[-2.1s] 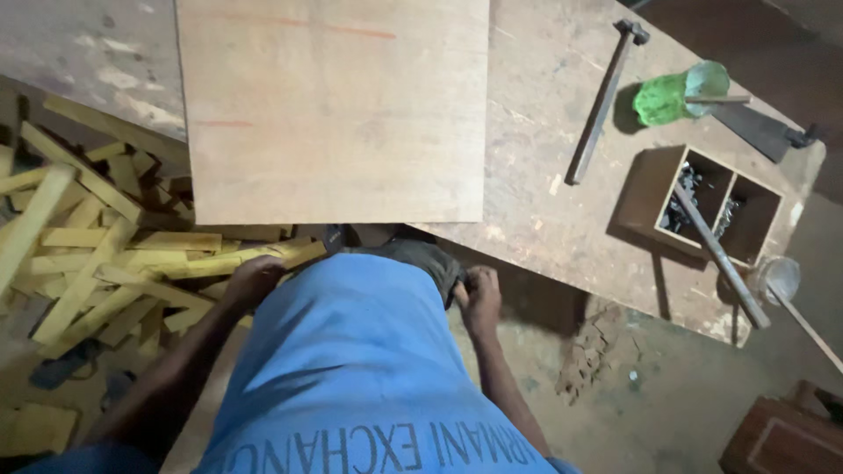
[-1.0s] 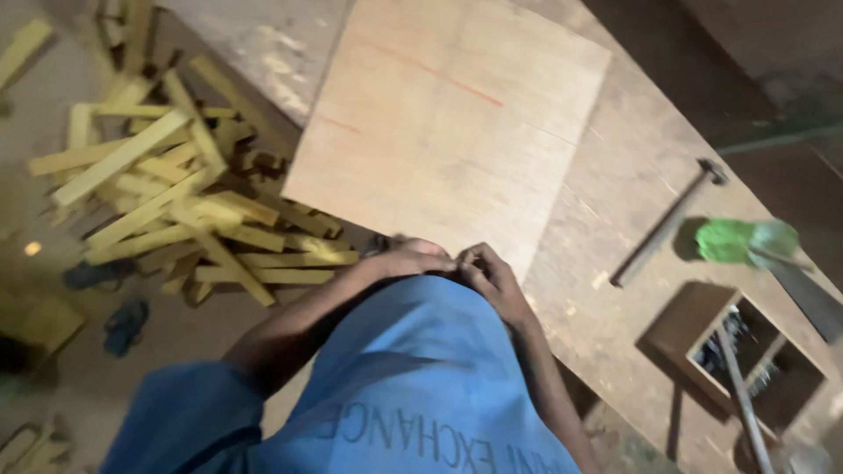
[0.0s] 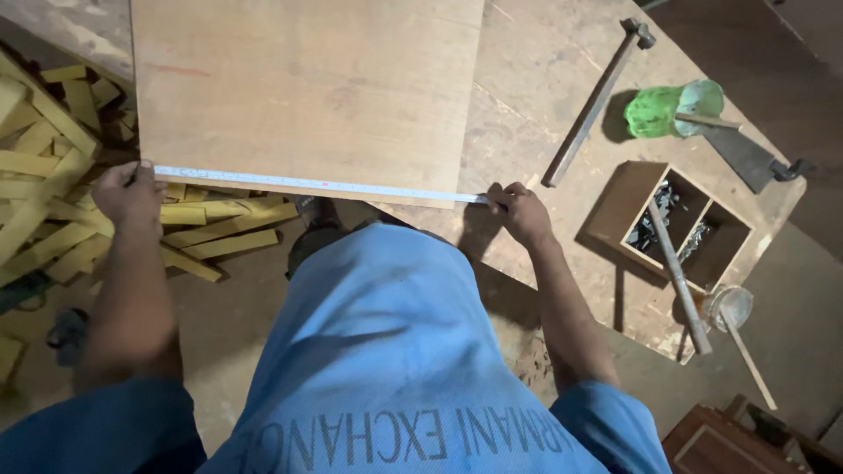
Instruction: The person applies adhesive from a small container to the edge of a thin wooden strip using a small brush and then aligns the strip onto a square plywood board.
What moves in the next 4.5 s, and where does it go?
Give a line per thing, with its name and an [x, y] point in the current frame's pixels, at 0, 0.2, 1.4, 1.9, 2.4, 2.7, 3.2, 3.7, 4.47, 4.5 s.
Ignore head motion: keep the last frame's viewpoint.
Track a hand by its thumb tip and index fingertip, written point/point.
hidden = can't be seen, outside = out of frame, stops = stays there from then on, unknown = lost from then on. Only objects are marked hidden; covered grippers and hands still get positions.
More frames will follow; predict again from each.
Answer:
black and red tape measure: [501, 201] [502, 204] [503, 207] [501, 206] [466, 228] [440, 229] [398, 237] [410, 234] stops
left hand: [146, 162]/[146, 165] [150, 163]/[153, 166] [149, 157]/[153, 160] [147, 152]/[142, 152] [111, 164]/[120, 169] [215, 191]/[190, 189] [283, 217]/[275, 206] [291, 223]/[283, 216] stops
right hand: [494, 209]/[491, 203] [494, 209]/[491, 200] [497, 212]/[493, 201] [494, 209]/[491, 200] [471, 218]/[461, 226] [443, 200]/[433, 208] [407, 220]/[399, 217] [417, 215]/[413, 218] stops

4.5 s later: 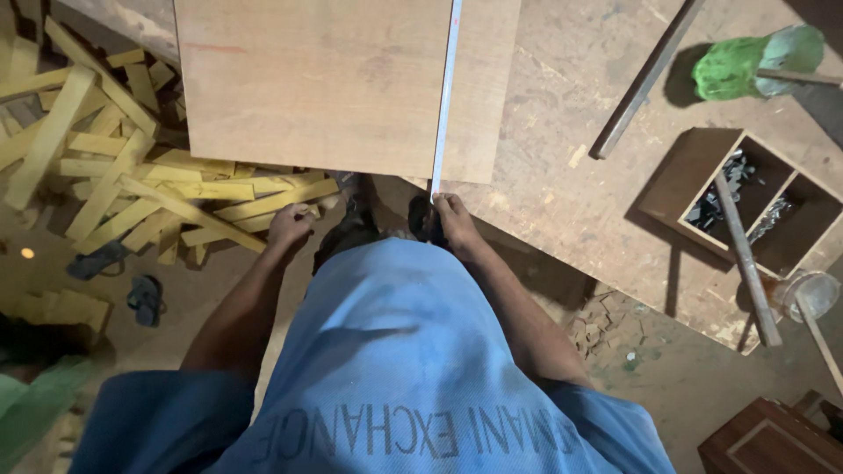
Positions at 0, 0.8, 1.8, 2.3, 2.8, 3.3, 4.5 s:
square plywood board: [345, 70] [345, 70] [308, 39] [242, 44] [261, 39] [333, 41] [458, 18]
black and red tape measure: [427, 216] [431, 221] [436, 215] [440, 208] [420, 204] [415, 209] [425, 183]
left hand: [313, 214]/[308, 209] [315, 209]/[308, 204] [287, 161]/[294, 169] [257, 169]/[249, 175] [310, 169]/[300, 168] [411, 184]/[413, 185] [423, 167]/[423, 168]
right hand: [437, 194]/[431, 201] [436, 199]/[434, 202] [442, 194]/[438, 198] [440, 185]/[437, 187] [424, 185]/[419, 187] [413, 184]/[405, 191] [491, 137]/[493, 93]

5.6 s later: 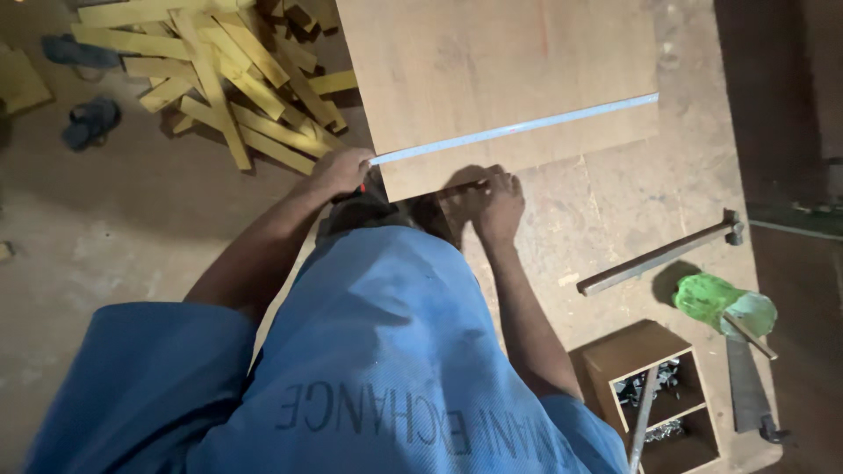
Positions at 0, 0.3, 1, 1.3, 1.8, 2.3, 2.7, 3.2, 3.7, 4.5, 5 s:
square plywood board: [503, 72] [502, 82] [525, 68] [518, 74] [522, 71] [526, 70] [524, 69] [526, 72] stops
black and red tape measure: [356, 182] [369, 209] [388, 204] [385, 206] [387, 202] [389, 202] [387, 202] [387, 202] [390, 205] [388, 201] [385, 193]
left hand: [368, 163]/[373, 161] [384, 186]/[400, 179] [391, 198]/[396, 196] [395, 189]/[398, 187] [394, 185]/[397, 186] [395, 185]/[397, 188] [392, 185]/[395, 187] [392, 186]/[395, 192] [395, 189]/[396, 193] [394, 186]/[396, 189] [390, 178]/[390, 184]
right hand: [472, 191]/[481, 174] [530, 184]/[564, 166] [545, 185]/[561, 183] [543, 185]/[558, 184] [541, 192]/[565, 180] [545, 188]/[568, 178] [542, 188]/[566, 174] [547, 190]/[571, 177] [549, 192]/[572, 183] [561, 179]/[576, 173] [555, 175]/[569, 171]

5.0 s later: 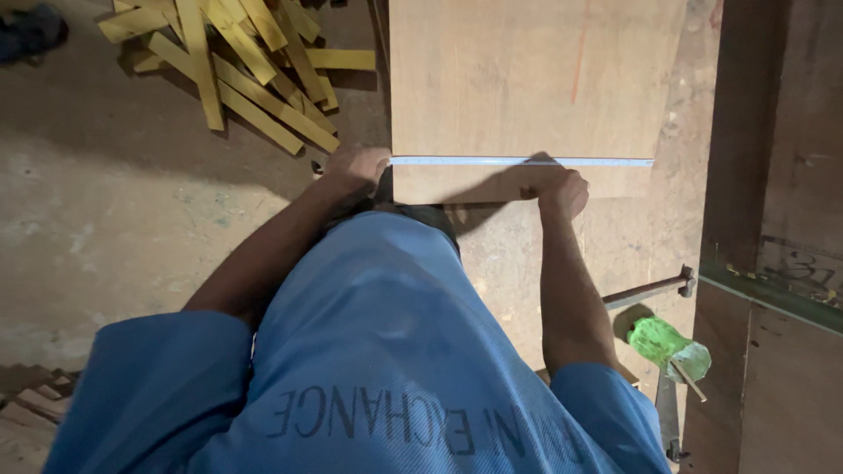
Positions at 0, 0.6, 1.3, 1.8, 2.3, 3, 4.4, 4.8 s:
black and red tape measure: [378, 174] [382, 162] [388, 138] [385, 139] [397, 158] [394, 152] [392, 163] [391, 168]
left hand: [387, 160]/[384, 166] [396, 158]/[395, 148] [387, 129]/[397, 123] [381, 140]/[398, 125] [415, 156]/[417, 143] [414, 151]/[409, 136] [401, 152]/[403, 160] [393, 156]/[399, 155]
right hand: [541, 185]/[555, 183] [551, 164]/[562, 173] [542, 157]/[553, 161] [530, 162]/[565, 158] [537, 156]/[582, 141] [535, 152]/[583, 135] [461, 175]/[454, 153] [411, 194]/[400, 167]

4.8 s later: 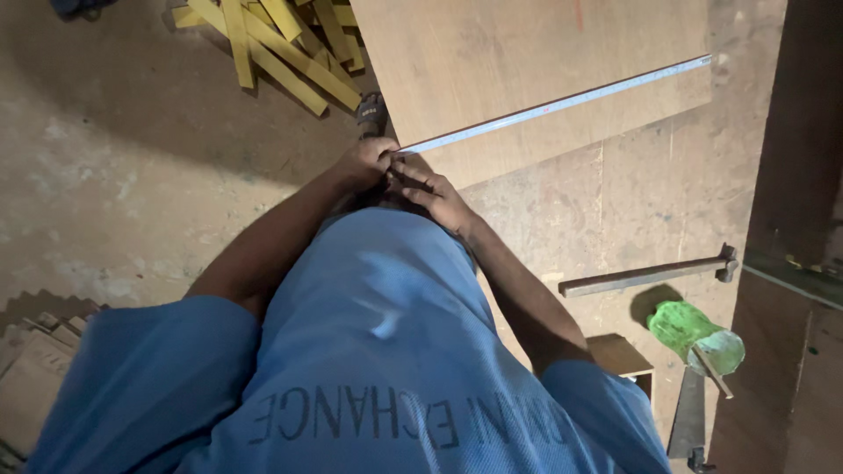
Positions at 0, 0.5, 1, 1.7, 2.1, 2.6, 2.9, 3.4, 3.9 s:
square plywood board: [537, 72] [537, 72] [537, 72] [537, 72] [529, 71] [556, 46] [549, 56] [566, 66] [554, 60]
black and red tape measure: [390, 169] [392, 171] [383, 163] [387, 167] [380, 151] [364, 163] [364, 157] [357, 143] [330, 135]
left hand: [391, 156]/[399, 155] [393, 168]/[397, 151] [390, 149]/[390, 155] [391, 153]/[391, 156] [392, 127]/[394, 138] [374, 158]/[384, 155] [375, 166]/[381, 146] [366, 142]/[364, 129] [344, 132]/[342, 115]
right hand: [406, 194]/[393, 166] [410, 187]/[395, 162] [506, 138]/[474, 144] [492, 137]/[465, 151] [425, 182]/[441, 160] [455, 193]/[487, 149] [563, 210]/[581, 196] [535, 196]/[567, 187] [538, 198]/[570, 181]

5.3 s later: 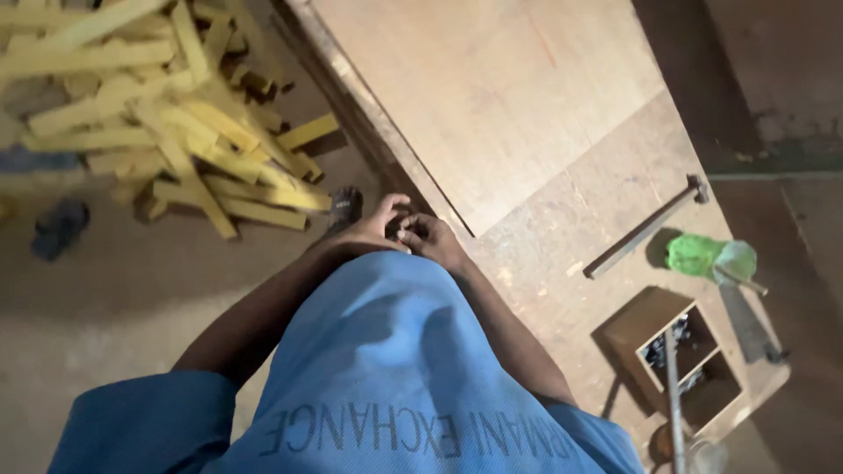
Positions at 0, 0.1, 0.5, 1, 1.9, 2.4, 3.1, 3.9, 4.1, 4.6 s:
black and red tape measure: [396, 226] [386, 227] [218, 183] [280, 167] [327, 149] [324, 170] [325, 172] [331, 173] [331, 176] [349, 185]
left hand: [405, 253]/[407, 198] [393, 251]/[398, 204] [243, 191]/[253, 189] [295, 153]/[296, 160] [340, 134]/[342, 145] [340, 154]/[341, 161] [340, 154]/[340, 160] [344, 155]/[344, 161] [350, 157]/[352, 163] [368, 163]/[370, 164]
right hand: [399, 235]/[400, 231] [397, 230]/[400, 228] [586, 193]/[579, 195] [386, 184]/[425, 157] [384, 185]/[420, 161] [390, 185]/[426, 159] [383, 192]/[422, 158] [406, 177]/[385, 177] [397, 169]/[391, 163] [359, 177]/[366, 160]

